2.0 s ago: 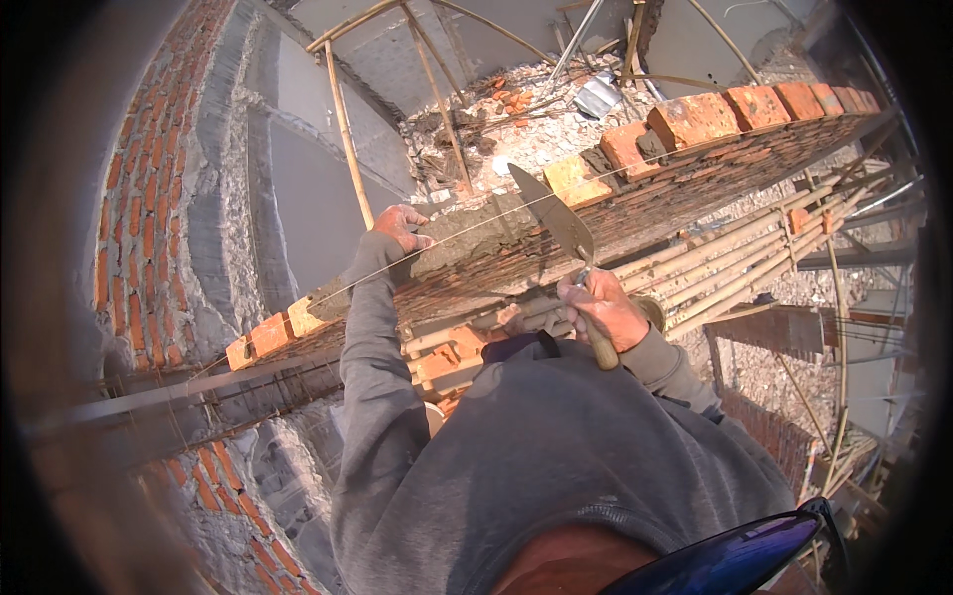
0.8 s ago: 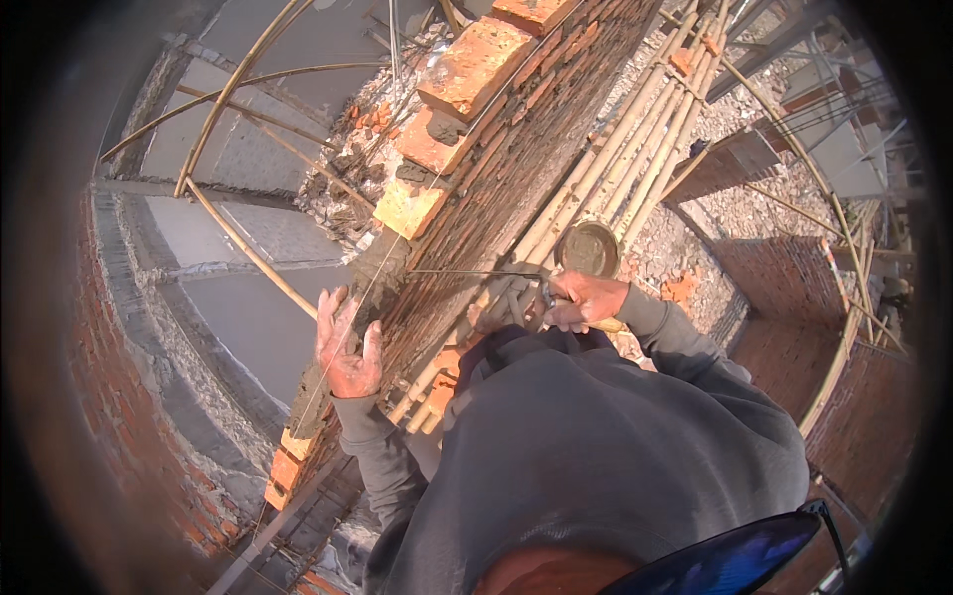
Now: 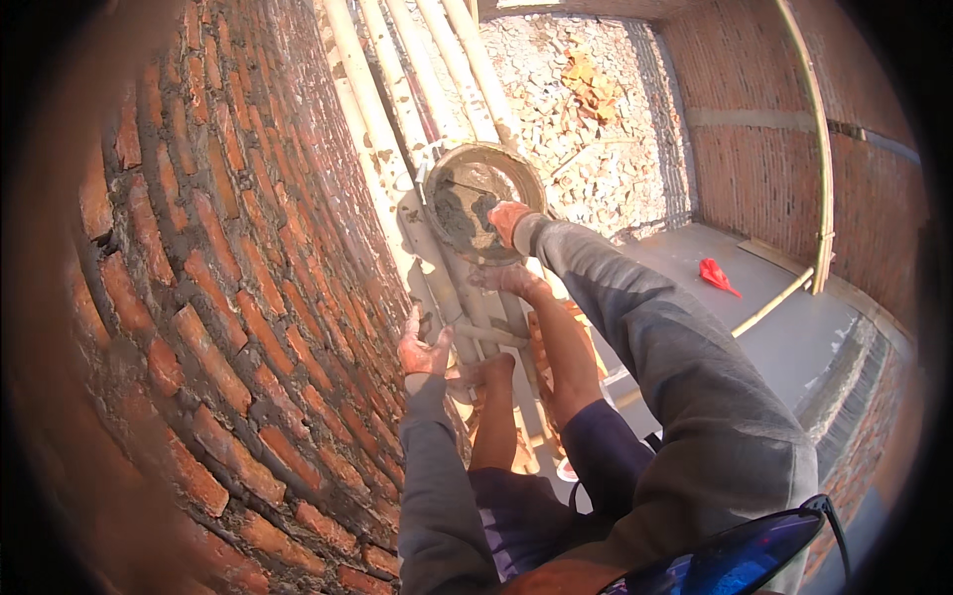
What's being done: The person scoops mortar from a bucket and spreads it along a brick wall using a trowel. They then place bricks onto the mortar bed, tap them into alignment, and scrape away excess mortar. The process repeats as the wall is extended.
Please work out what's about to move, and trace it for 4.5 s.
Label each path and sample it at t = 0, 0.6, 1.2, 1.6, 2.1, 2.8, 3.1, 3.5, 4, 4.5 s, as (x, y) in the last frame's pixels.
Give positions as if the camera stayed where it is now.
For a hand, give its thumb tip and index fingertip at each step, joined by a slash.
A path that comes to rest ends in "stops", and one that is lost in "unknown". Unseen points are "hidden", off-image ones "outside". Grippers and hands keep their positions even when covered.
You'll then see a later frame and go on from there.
metal trowel with wooden handle: (485, 213) (505, 254) (496, 225) (497, 284) (515, 231) (497, 285) (499, 281) (500, 259) (496, 283) (564, 323)
round mortar bucket: (482, 202) (479, 205) (459, 242) (469, 249) stops
left hand: (449, 329)/(415, 302) (461, 244)/(445, 235) (445, 278)/(423, 252) (449, 281)/(428, 255) (445, 279)/(429, 257) (441, 278)/(427, 256) (440, 277)/(430, 256) (442, 275)/(432, 253) (432, 268)/(408, 266) (464, 442)/(452, 422)
right hand: (504, 226)/(499, 220) (530, 259)/(534, 258) (521, 255)/(526, 255) (510, 298)/(520, 300) (539, 278)/(542, 274) (539, 313)/(534, 304) (523, 314)/(524, 305) (528, 296)/(525, 278) (513, 310)/(526, 299) (616, 357)/(617, 328)

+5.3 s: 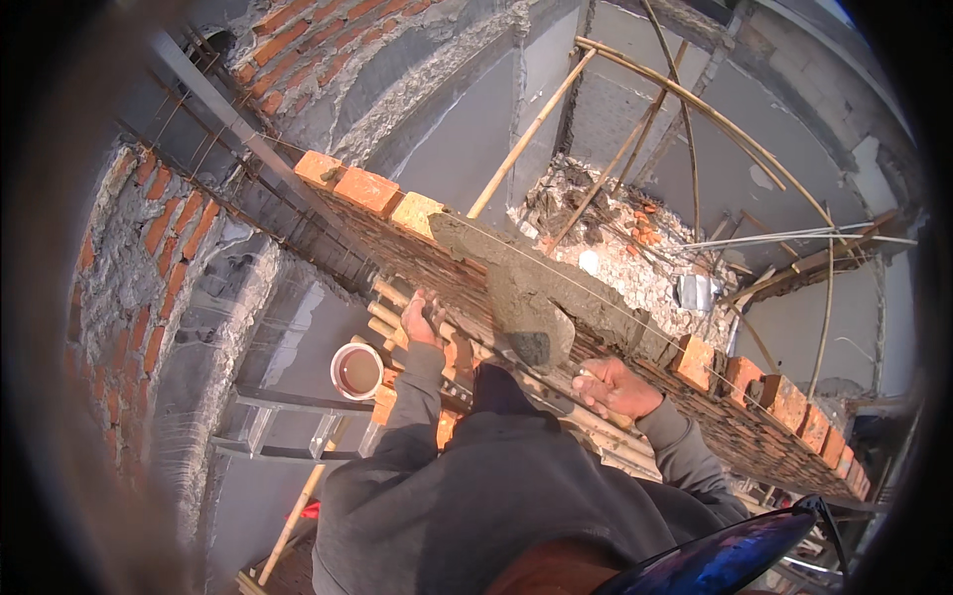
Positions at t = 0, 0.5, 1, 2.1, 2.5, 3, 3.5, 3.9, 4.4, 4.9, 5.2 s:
metal trowel with wooden handle: (548, 342) (437, 212) (434, 224) (395, 217) (476, 220) (405, 208) (478, 234) (406, 222) (375, 216) (451, 274) (525, 331)
left hand: (419, 299)/(421, 286) (372, 224)/(379, 213) (388, 231)/(387, 217) (353, 227)/(371, 211) (394, 245)/(405, 238) (373, 258)/(385, 250) (393, 261)/(405, 256) (402, 292)/(413, 284) (384, 308)/(394, 298) (404, 346)/(415, 339) (426, 350)/(434, 348)
right hand: (578, 383)/(588, 399) (457, 249)/(469, 242) (455, 264)/(459, 246) (409, 254)/(409, 260) (491, 251)/(484, 269) (405, 222)/(397, 237) (477, 273)/(476, 284) (385, 253)/(387, 265) (373, 272)/(385, 257) (443, 326)/(452, 319) (536, 392)/(540, 382)

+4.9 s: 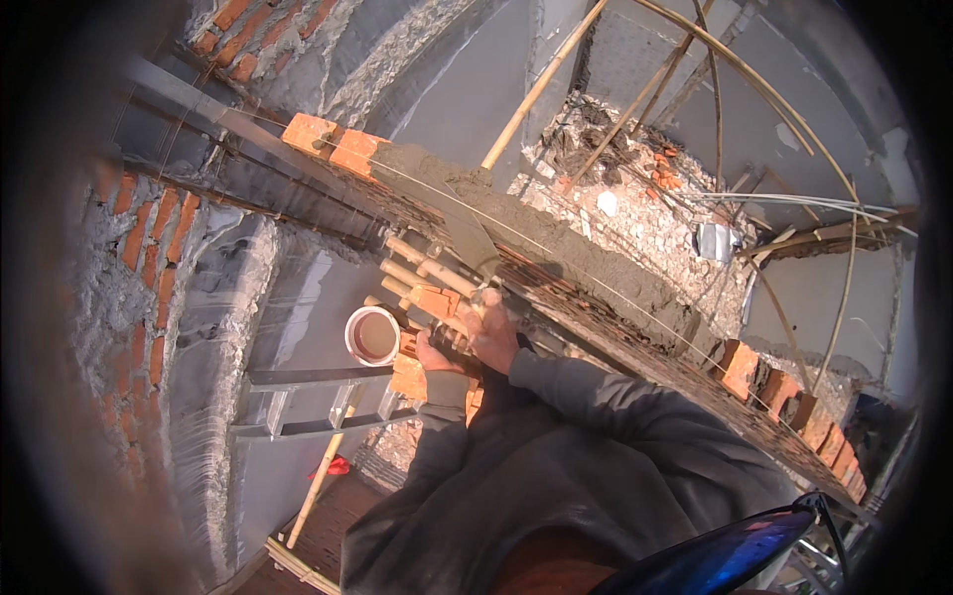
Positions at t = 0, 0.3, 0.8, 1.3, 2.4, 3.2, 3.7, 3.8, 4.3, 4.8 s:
metal trowel with wooden handle: (475, 250) (561, 322) (673, 190) (609, 249) (482, 72) (821, 512) (729, 471) (717, 465) (672, 443) (682, 460)
left hand: (423, 328)/(435, 318) (448, 331)/(456, 327) (455, 328)/(460, 326) (424, 418)/(426, 417) (451, 425)/(446, 423) (514, 304)/(510, 303) (470, 330)/(469, 324) (447, 356)/(444, 349) (460, 394)/(439, 408) (454, 370)/(450, 367)
right hand: (467, 310)/(477, 301) (572, 391)/(576, 377) (747, 268)/(729, 256) (644, 241)/(651, 253) (563, 109)/(570, 108) (784, 502)/(783, 495) (617, 486)/(614, 488) (626, 487)/(626, 489) (676, 480)/(674, 472) (673, 479)/(672, 475)

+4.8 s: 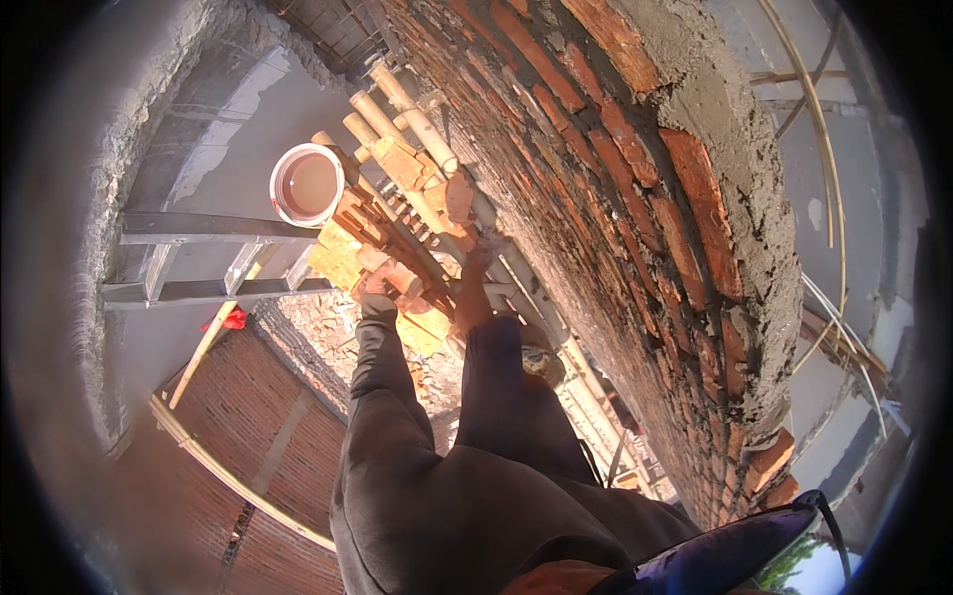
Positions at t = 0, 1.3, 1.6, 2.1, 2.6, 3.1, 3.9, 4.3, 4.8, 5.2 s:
metal trowel with wooden handle: (614, 467) (532, 456) (508, 444) (498, 430) (523, 434) (552, 442) (796, 561) (832, 458) (829, 433) (846, 472)
yellow-orange clay brick: (389, 271) (819, 366) (790, 372) (772, 362) (771, 404) (772, 401) (770, 370) stops
left hand: (401, 268)/(395, 260) (838, 379)/(821, 350) (812, 375)/(788, 365) (783, 356)/(790, 345) (743, 392)/(780, 404) (749, 370)/(802, 376) (739, 342)/(807, 306) (735, 347)/(791, 296) stops
right hand: (598, 484)/(597, 477) (505, 452)/(501, 451) (478, 439)/(476, 439) (469, 425)/(466, 429) (496, 435)/(486, 439) (521, 452)/(519, 457) outside/(747, 580) (776, 503)/(810, 491) (734, 500)/(785, 486) (762, 521)/(791, 519)

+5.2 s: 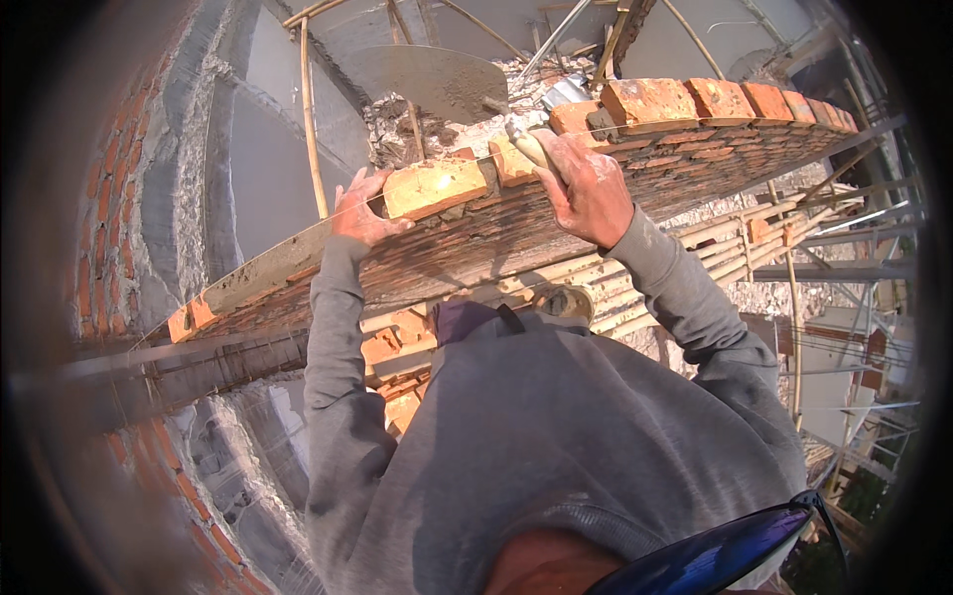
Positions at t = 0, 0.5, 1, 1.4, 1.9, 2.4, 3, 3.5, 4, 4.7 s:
metal trowel with wooden handle: (462, 92) (491, 246) (569, 194) (512, 195) (463, 190) (493, 208) (547, 266) (572, 240) (559, 259) (335, 343)
yellow-orange clay brick: hidden hidden hidden hidden hidden hidden (458, 396) (469, 394) (469, 400) (399, 366)
left hand: (408, 224)/(390, 173) (406, 205)/(400, 170) (405, 210)/(407, 175) (412, 206)/(418, 175) (414, 212)/(424, 185) (380, 190)/(376, 156) (446, 400)/(443, 403) (464, 375)/(468, 400) (444, 384)/(458, 409) (386, 336)/(402, 316)
right hand: (547, 175)/(541, 136) (510, 265)/(505, 239) (587, 251)/(593, 231) (543, 255)/(534, 247) (476, 239)/(466, 257) (498, 265)/(522, 262) (579, 273)/(586, 260) (603, 248)/(608, 243) (587, 269)/(595, 253) (412, 342)/(383, 304)

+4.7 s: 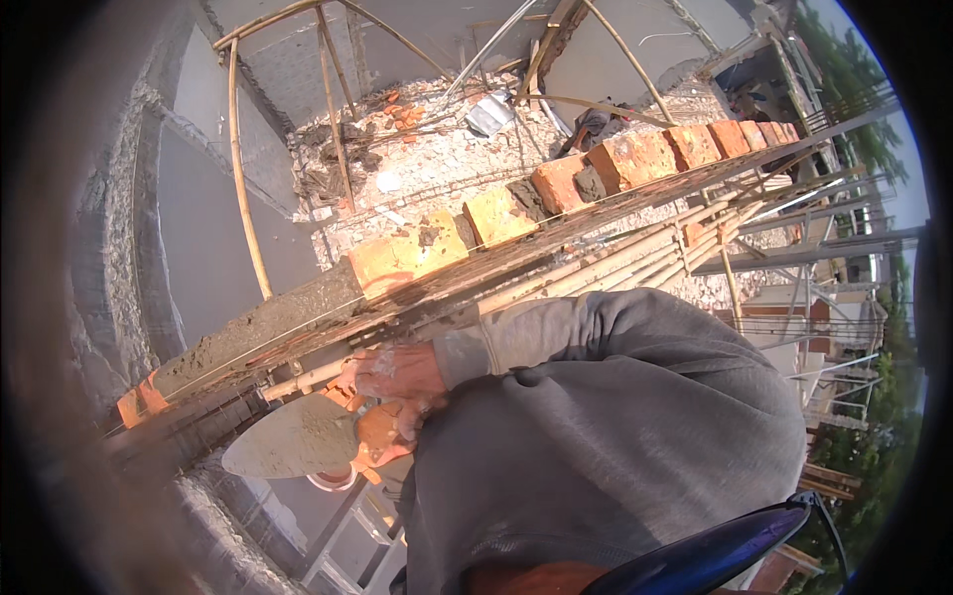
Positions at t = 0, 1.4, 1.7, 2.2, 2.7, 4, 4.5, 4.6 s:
metal trowel with wooden handle: (320, 434) (283, 437) (246, 411) (412, 337) (527, 315) (382, 347) (306, 247) (297, 242)
yellow-orange clay brick: (378, 434) (348, 413) (323, 400) (262, 319) (296, 297) (295, 291) (306, 290) (306, 290)
left hand: (359, 406)/(369, 380) (346, 449)/(302, 410) (310, 439)/(290, 397) (271, 356)/(242, 299) (291, 335)/(275, 279) (288, 337)/(256, 277) stops
right hand: (401, 420)/(363, 385) (381, 431)/(331, 399) (341, 420)/(298, 375) (428, 396)/(436, 369) (523, 367)/(522, 364) (463, 375)/(458, 356) (400, 310)/(370, 274) (397, 306)/(369, 274)

